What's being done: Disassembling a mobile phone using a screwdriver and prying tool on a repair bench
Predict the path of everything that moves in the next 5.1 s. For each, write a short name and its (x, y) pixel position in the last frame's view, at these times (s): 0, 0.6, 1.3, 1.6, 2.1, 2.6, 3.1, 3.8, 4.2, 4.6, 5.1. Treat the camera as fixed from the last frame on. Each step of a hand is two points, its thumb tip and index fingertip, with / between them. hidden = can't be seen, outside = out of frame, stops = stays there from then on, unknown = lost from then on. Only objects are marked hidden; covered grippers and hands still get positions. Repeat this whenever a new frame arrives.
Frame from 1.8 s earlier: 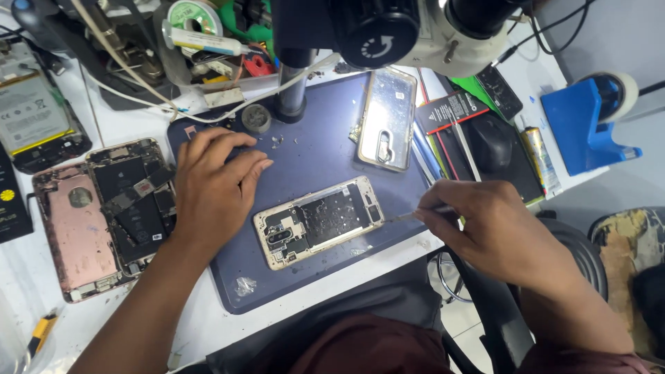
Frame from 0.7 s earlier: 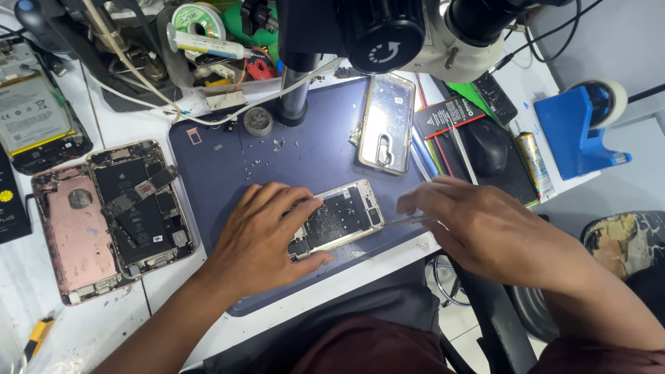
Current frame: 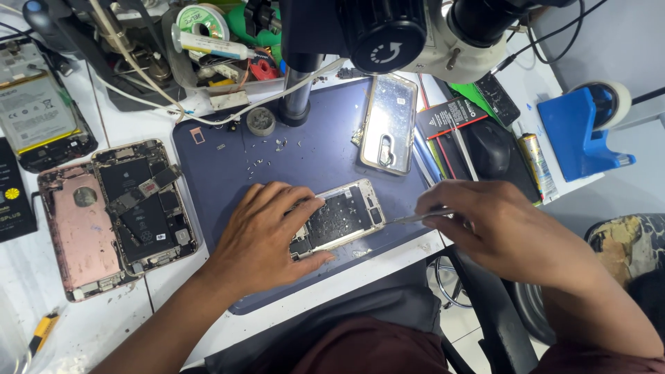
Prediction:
slim silver precision screwdriver: (420, 216) (377, 202) (340, 242) (318, 239) hidden hidden hidden hidden hidden (302, 218) (314, 149)
left hand: (334, 256)/(320, 203) (306, 212)/(309, 208) (274, 179)/(270, 171) (266, 176)/(260, 168) (294, 218)/(268, 173) (284, 211)/(266, 178) (282, 214)/(269, 178) (276, 210)/(268, 180) (288, 212)/(269, 179) (273, 186)/(269, 172) (264, 177)/(261, 173)
right hand: (430, 224)/(420, 216) (379, 208)/(378, 206) (342, 247)/(346, 243) (318, 245)/(320, 237) (285, 259)/(307, 246) (302, 246)/(277, 249) (282, 258)/(274, 261) (310, 255)/(253, 254) (283, 267)/(263, 253) (303, 226)/(294, 221) (320, 146)/(320, 146)

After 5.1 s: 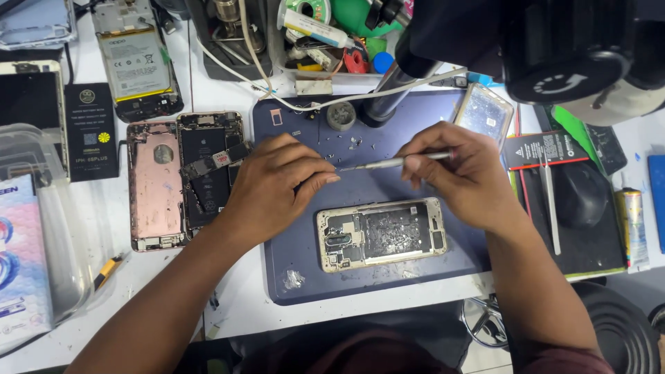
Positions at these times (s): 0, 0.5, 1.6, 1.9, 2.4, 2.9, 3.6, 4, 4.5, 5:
slim silver precision screwdriver: (400, 161) (399, 185) (411, 169) (419, 206) (395, 238) hidden hidden hidden (461, 181) (499, 203)
clear phone case: (479, 130) (479, 130) (479, 130) (479, 130) (479, 130) (479, 130) (479, 130) (479, 130) (474, 143) (471, 146)
left hand: (338, 177)/(335, 171) (333, 165)/(331, 156) (343, 183)/(336, 173) (356, 248)/(352, 195) (363, 276)/(363, 210) (362, 278)/(362, 215) (362, 279)/(363, 215) (362, 278)/(364, 212) (338, 183)/(337, 172) (350, 182)/(345, 168)
right hand: (408, 160)/(407, 159) (397, 187)/(405, 182) (405, 169)/(418, 168) (411, 212)/(418, 211) (386, 247)/(409, 244) (415, 260)/(361, 251) (394, 258)/(366, 254) (396, 254)/(377, 254) (473, 182)/(472, 184) (503, 201)/(508, 201)

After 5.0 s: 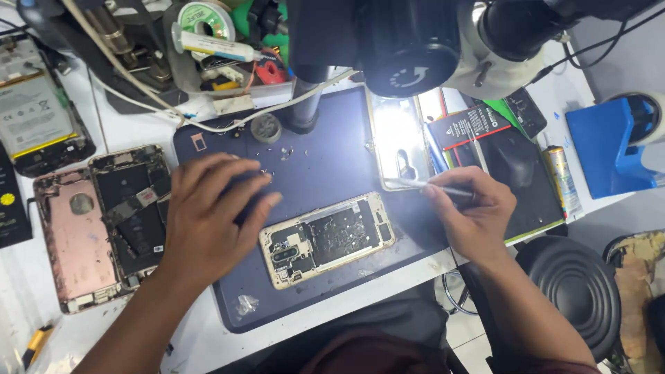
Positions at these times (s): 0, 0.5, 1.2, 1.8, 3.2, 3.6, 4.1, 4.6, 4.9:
slim silver precision screwdriver: (428, 187) (427, 197) (402, 190) (406, 194) (359, 203) (424, 163) (354, 227) (432, 149) (430, 156)
left hand: (279, 195)/(269, 182) (329, 282)/(311, 219) (325, 284)/(310, 221) (325, 286)/(309, 220) (288, 212)/(280, 207) (255, 183)/(256, 171) (266, 185)/(256, 183) (275, 197)/(256, 191) (277, 195)/(258, 189)
right hand: (430, 184)/(436, 183) (423, 199)/(431, 203) (398, 199)/(394, 186) (411, 201)/(405, 194) (361, 211)/(360, 202) (433, 163)/(435, 158) (360, 235)/(364, 224) (440, 159)/(443, 160) (448, 157)/(442, 152)

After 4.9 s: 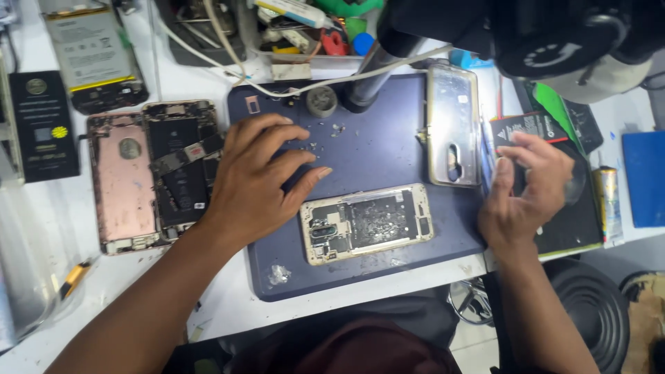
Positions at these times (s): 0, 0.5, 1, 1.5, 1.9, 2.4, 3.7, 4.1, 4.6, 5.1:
gold-framed smartphone with back cover removed: (367, 224) (367, 224) (367, 224) (367, 224) (367, 224) (363, 227) (324, 220) (255, 134) (261, 150) (261, 154)
left hand: (328, 169)/(310, 159) (329, 165)/(312, 162) (330, 167)/(313, 161) (330, 167)/(314, 162) (329, 167)/(313, 159) (340, 161)/(332, 153) (350, 230)/(353, 173) (303, 133)/(263, 111) (309, 146)/(263, 124) (307, 158)/(261, 120)
right hand: (510, 156)/(502, 151) (513, 171)/(497, 164) (508, 171)/(495, 166) (508, 170)/(497, 166) (477, 186)/(480, 175) (384, 263)/(370, 189) (348, 180)/(328, 152) (335, 191)/(313, 180) (331, 194)/(313, 189) (332, 193)/(315, 193)

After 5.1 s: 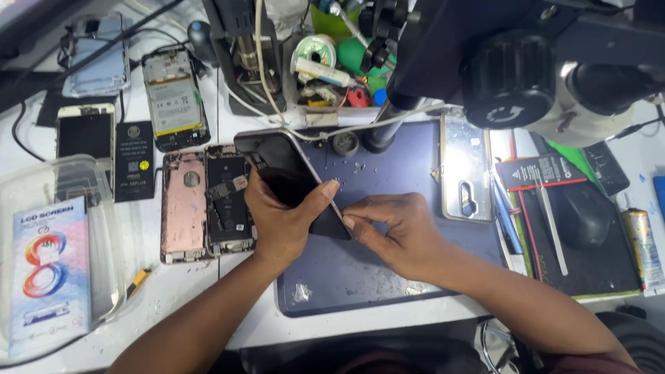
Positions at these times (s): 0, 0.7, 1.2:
gold-framed smartphone with back cover removed: (293, 185) (297, 187) (310, 202)
left hand: (331, 190)/(295, 159) (327, 187)/(303, 178) (354, 222)/(303, 172)
right hand: (348, 219)/(334, 218) (338, 230)/(328, 229) (386, 227)/(358, 204)

